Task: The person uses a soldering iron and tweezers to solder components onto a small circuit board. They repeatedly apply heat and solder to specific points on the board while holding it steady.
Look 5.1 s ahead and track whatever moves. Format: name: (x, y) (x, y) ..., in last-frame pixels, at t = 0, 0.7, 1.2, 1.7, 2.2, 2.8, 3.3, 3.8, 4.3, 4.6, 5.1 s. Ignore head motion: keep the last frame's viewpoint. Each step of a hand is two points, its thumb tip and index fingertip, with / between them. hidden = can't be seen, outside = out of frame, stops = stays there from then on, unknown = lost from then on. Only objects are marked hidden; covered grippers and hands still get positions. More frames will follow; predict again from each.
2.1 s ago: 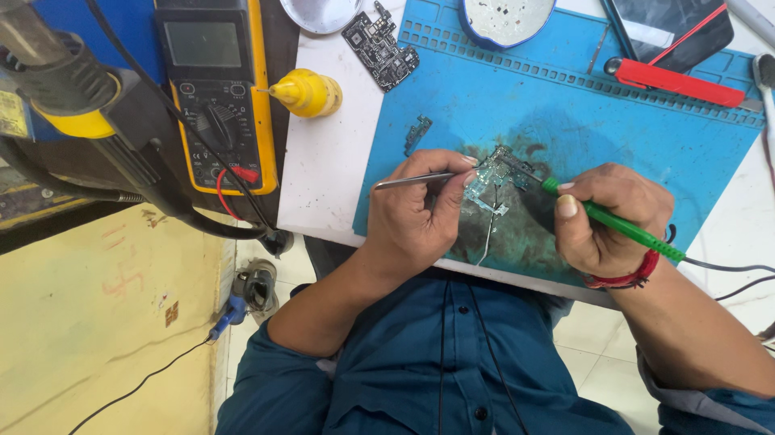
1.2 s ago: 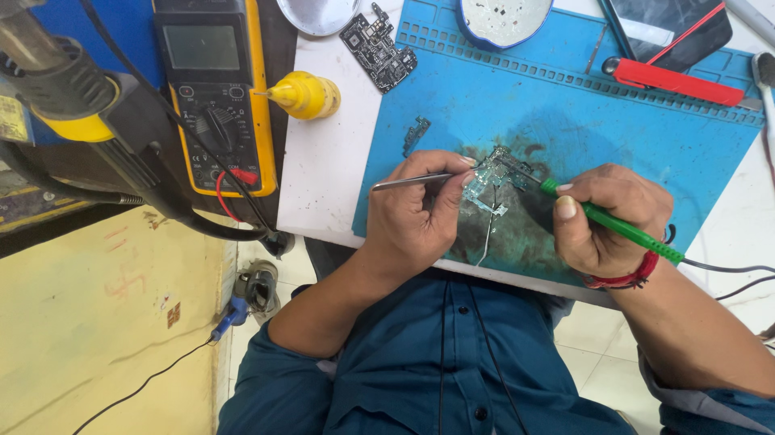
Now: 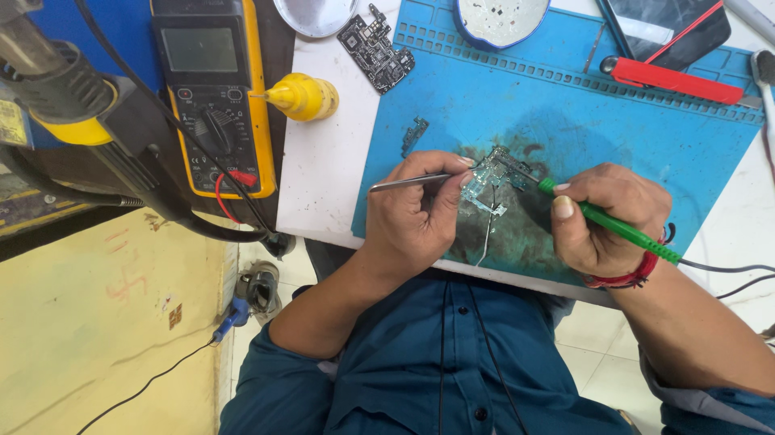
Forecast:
green soldering iron: (590, 211) (589, 209) (628, 172) (635, 157) (627, 150) (625, 154) (623, 154) (623, 154) (633, 176) (627, 176) (614, 177)
metal tweezers: (421, 180) (421, 178) (406, 173) outside outside outside outside outside (487, 66) (486, 63) (486, 70)
left hand: (465, 174)/(458, 162) (465, 171)/(457, 161) (456, 169)/(447, 152) outside outside outside outside outside (513, 109)/(507, 103) (509, 112)/(502, 105) (506, 103)/(501, 94)
right hand: (564, 190)/(573, 190) (562, 190)/(572, 189) (608, 159)/(607, 158) (613, 141)/(615, 134) (609, 139)/(604, 136) (607, 142)/(604, 139) (604, 145)/(602, 140) (604, 146)/(605, 136) (611, 161)/(607, 169) (605, 162)/(602, 171) (590, 163)/(590, 170)

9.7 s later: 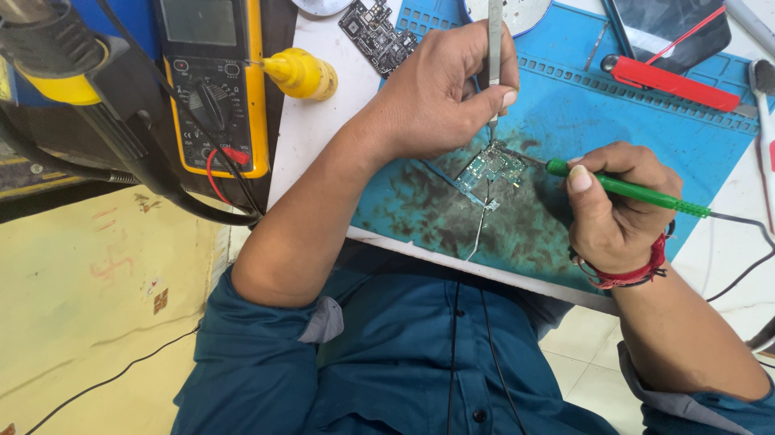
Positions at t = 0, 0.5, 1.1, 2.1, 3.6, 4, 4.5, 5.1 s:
green soldering iron: (605, 182) (604, 183) (606, 182) (565, 162) (623, 194) (604, 211) stops
metal tweezers: (494, 64) (495, 65) (495, 62) (440, 62) (437, 163) stops
left hand: (510, 95)/(506, 84) (509, 96)/(504, 86) (510, 94)/(504, 86) (471, 73)/(462, 61) (478, 163)/(474, 155) stops
right hand: (583, 166)/(584, 171) (582, 166)/(583, 171) (583, 166)/(584, 173) (529, 184)/(542, 145) (590, 175)/(602, 177) (572, 193)/(587, 192) stops

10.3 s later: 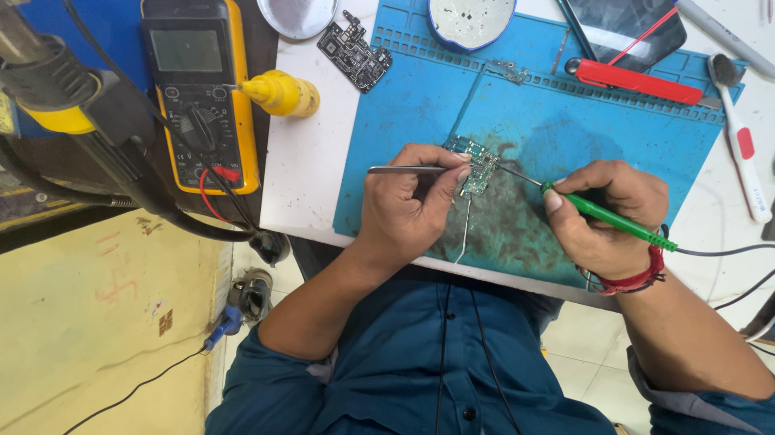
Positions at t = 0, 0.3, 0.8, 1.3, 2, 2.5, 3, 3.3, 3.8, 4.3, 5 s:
green soldering iron: (587, 207) (589, 204) (590, 205) (593, 187) (530, 153) (530, 140) (568, 210) (558, 212) (552, 211) stops
metal tweezers: (421, 169) (421, 169) (421, 170) (419, 169) (375, 158) (386, 137) (400, 133) stops
small green circuit board with flex cable: (475, 166) (473, 166) (473, 165) (478, 161) (468, 139) (466, 125) (476, 117) stops
left hand: (463, 168)/(457, 160) (463, 168)/(457, 160) (463, 167)/(458, 159) (463, 171)/(454, 158) (424, 164)/(411, 146) (425, 139)/(421, 125) (442, 132)/(438, 123) stops
right hand: (555, 191)/(565, 189) (558, 186)/(568, 184) (559, 190)/(569, 188) (564, 174)/(566, 160) (486, 164)/(507, 122) (484, 155)/(516, 101) (548, 193)/(560, 186) (533, 192)/(546, 189) (524, 192)/(537, 191) (527, 191)/(538, 189) (528, 190)/(538, 185)

